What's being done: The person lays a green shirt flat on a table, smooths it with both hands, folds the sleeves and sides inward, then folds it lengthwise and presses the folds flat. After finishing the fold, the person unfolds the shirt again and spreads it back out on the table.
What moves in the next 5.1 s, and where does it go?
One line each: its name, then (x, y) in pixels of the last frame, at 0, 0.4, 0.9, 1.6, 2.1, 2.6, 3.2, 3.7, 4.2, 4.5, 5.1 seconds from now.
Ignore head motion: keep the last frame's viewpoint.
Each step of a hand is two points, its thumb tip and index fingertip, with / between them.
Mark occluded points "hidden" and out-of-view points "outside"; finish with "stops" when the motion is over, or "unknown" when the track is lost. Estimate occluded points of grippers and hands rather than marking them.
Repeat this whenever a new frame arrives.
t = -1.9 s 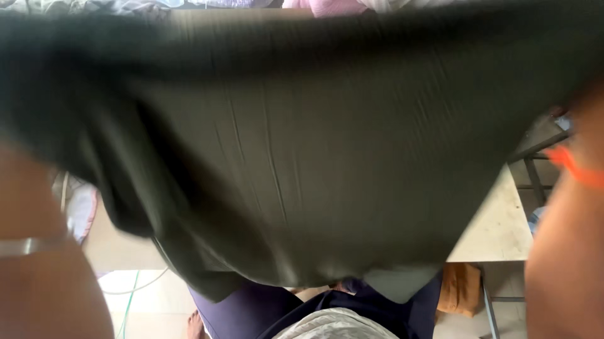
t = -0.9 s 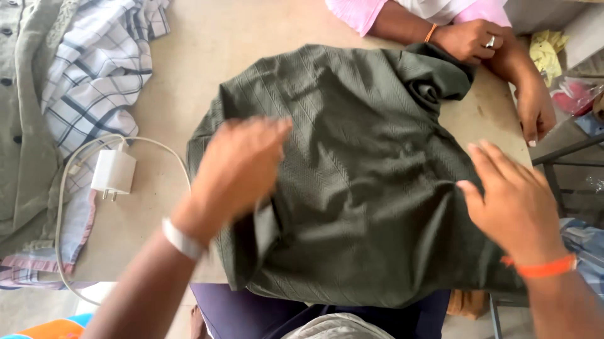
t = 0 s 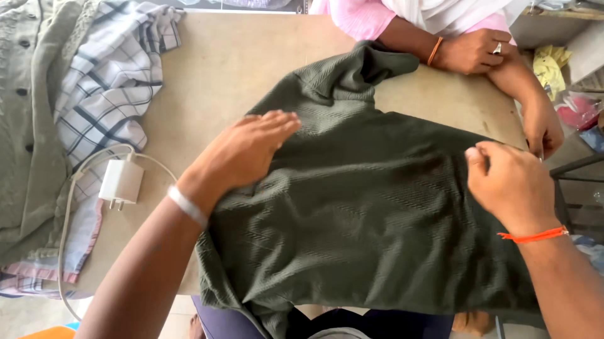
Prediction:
dark green textured shirt: (363, 207) (353, 190) (347, 188) (359, 195) (356, 166) (356, 166) (354, 187) (347, 174) (353, 163) (358, 171) (348, 179)
left hand: (268, 144)/(293, 117) (246, 109)/(242, 84) (206, 99)/(206, 76) (260, 202)/(243, 152) (250, 189)/(235, 140) (237, 244)/(232, 195) (269, 102)/(260, 72) (299, 95)/(293, 66) (296, 89)/(293, 65) (241, 180)/(241, 169) (196, 310)/(180, 305)
right hand: (468, 152)/(478, 145) (425, 132)/(435, 103) (436, 227)/(453, 189) (472, 248)/(489, 204) (460, 261)/(468, 211) (502, 300)/(499, 253) (471, 176)/(488, 142) (395, 135)/(400, 105) (387, 122)/(399, 94) (417, 216)/(416, 191) (469, 332)/(479, 299)

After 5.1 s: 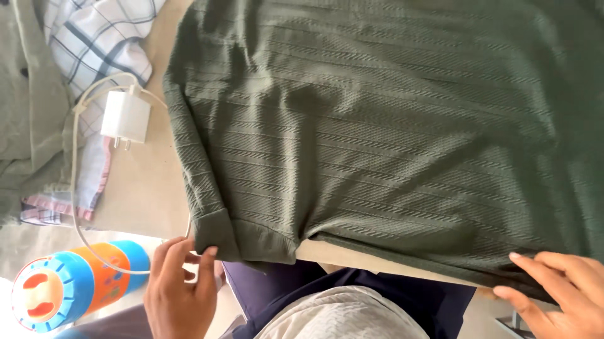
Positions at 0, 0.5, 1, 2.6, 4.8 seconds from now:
dark green textured shirt: (387, 113) (394, 111) (391, 119) (395, 127) (389, 136)
left hand: (213, 248)/(196, 243) (250, 253)/(186, 228) (192, 270)/(184, 250) (141, 254)/(132, 238) (153, 232)/(145, 210)
right hand: (503, 287)/(524, 257) (531, 290)/(536, 266) (547, 295)/(543, 269) (598, 325)/(589, 299) (592, 298)/(603, 300)

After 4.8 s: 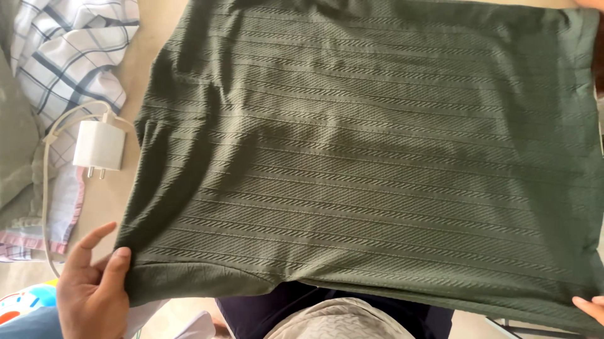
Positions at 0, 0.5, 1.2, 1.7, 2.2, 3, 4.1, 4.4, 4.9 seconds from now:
dark green textured shirt: (368, 146) (366, 144) (370, 98) (391, 94) stops
left hand: (122, 252)/(115, 229) (89, 266)/(96, 253) (133, 69)/(142, 69) (217, 105)/(185, 82) (364, 167)/(381, 117) (381, 201)/(399, 142) (395, 142)/(413, 77) (382, 143)/(388, 82) (279, 32)/outside

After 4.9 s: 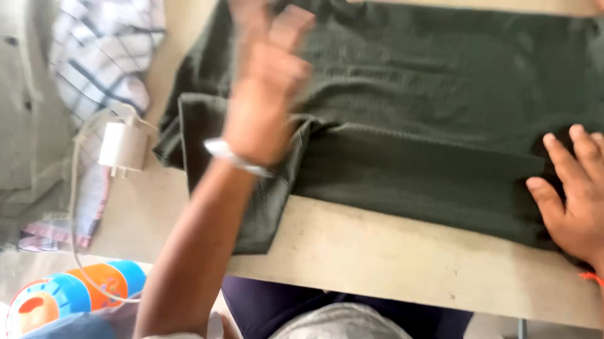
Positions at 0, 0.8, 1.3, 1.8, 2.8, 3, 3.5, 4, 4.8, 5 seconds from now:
dark green textured shirt: (382, 113) (382, 113) (397, 114) (401, 119) (398, 108) (395, 107) (391, 107) (391, 107) (397, 115) (388, 124)
left hand: (280, 63)/(276, 21) (258, 279)/(222, 219) (208, 204)/(209, 186) outside (302, 123)/(301, 84) (309, 96)/(311, 61) (317, 128)/(310, 76) (285, 184)/(283, 111) (230, 176)/(237, 163) (226, 194)/(233, 179)
right hand: (533, 179)/(551, 142) (536, 179)/(553, 133) (440, 234)/(435, 199) (322, 197)/(318, 168) (333, 198)/(320, 173) (334, 196)/(322, 177) (343, 193)/(333, 175) (503, 184)/(532, 143) (581, 249)/(575, 232) (599, 247)/(585, 234)

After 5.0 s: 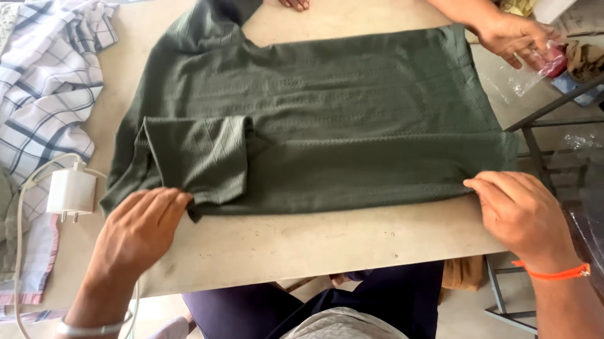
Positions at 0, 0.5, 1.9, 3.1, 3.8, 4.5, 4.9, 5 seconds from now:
dark green textured shirt: (311, 127) (320, 168) (326, 195) (335, 191) (347, 179) (329, 183) (344, 178) (343, 178)
left hand: (181, 209)/(185, 195) (227, 281)/(220, 239) (160, 127)/(154, 120) (187, 227)/(192, 192) (210, 201)/(232, 166) (199, 214)/(204, 200) (153, 212)/(161, 202) (166, 217)/(171, 205)
right hand: (484, 191)/(472, 183) (498, 198)/(489, 187) (438, 100)/(434, 90) (399, 92)/(394, 86) (290, 163)/(249, 122) (263, 176)/(238, 170) (280, 171)/(251, 168) (281, 188)/(263, 190)

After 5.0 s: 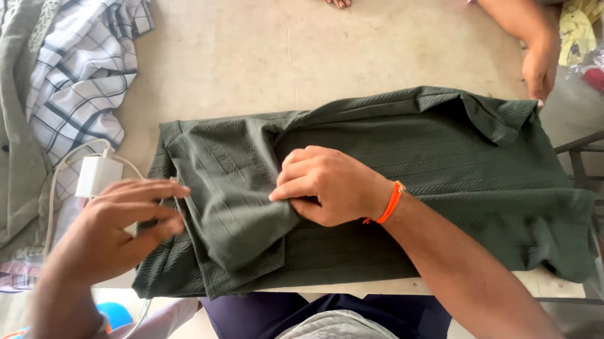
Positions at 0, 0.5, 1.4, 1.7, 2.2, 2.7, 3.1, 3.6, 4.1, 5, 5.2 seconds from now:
dark green textured shirt: (363, 193) (369, 188) (369, 198) (367, 206) (364, 221) (367, 220) (370, 219) (359, 231) (354, 211) (367, 196) (365, 191)
left hand: (174, 220)/(181, 207) (258, 173)/(254, 130) (223, 139)/(215, 122) (197, 155)/(188, 140) (170, 277)/(175, 266) (212, 294)/(205, 263) (239, 223)/(215, 185) (197, 231)/(179, 202) (161, 221)/(149, 197) (286, 162)/(272, 117) (282, 179)/(261, 135)
right hand: (295, 201)/(275, 203) (279, 212)/(263, 163) (482, 104)/(459, 82) (576, 115)/(543, 99) outside/(591, 207) unknown

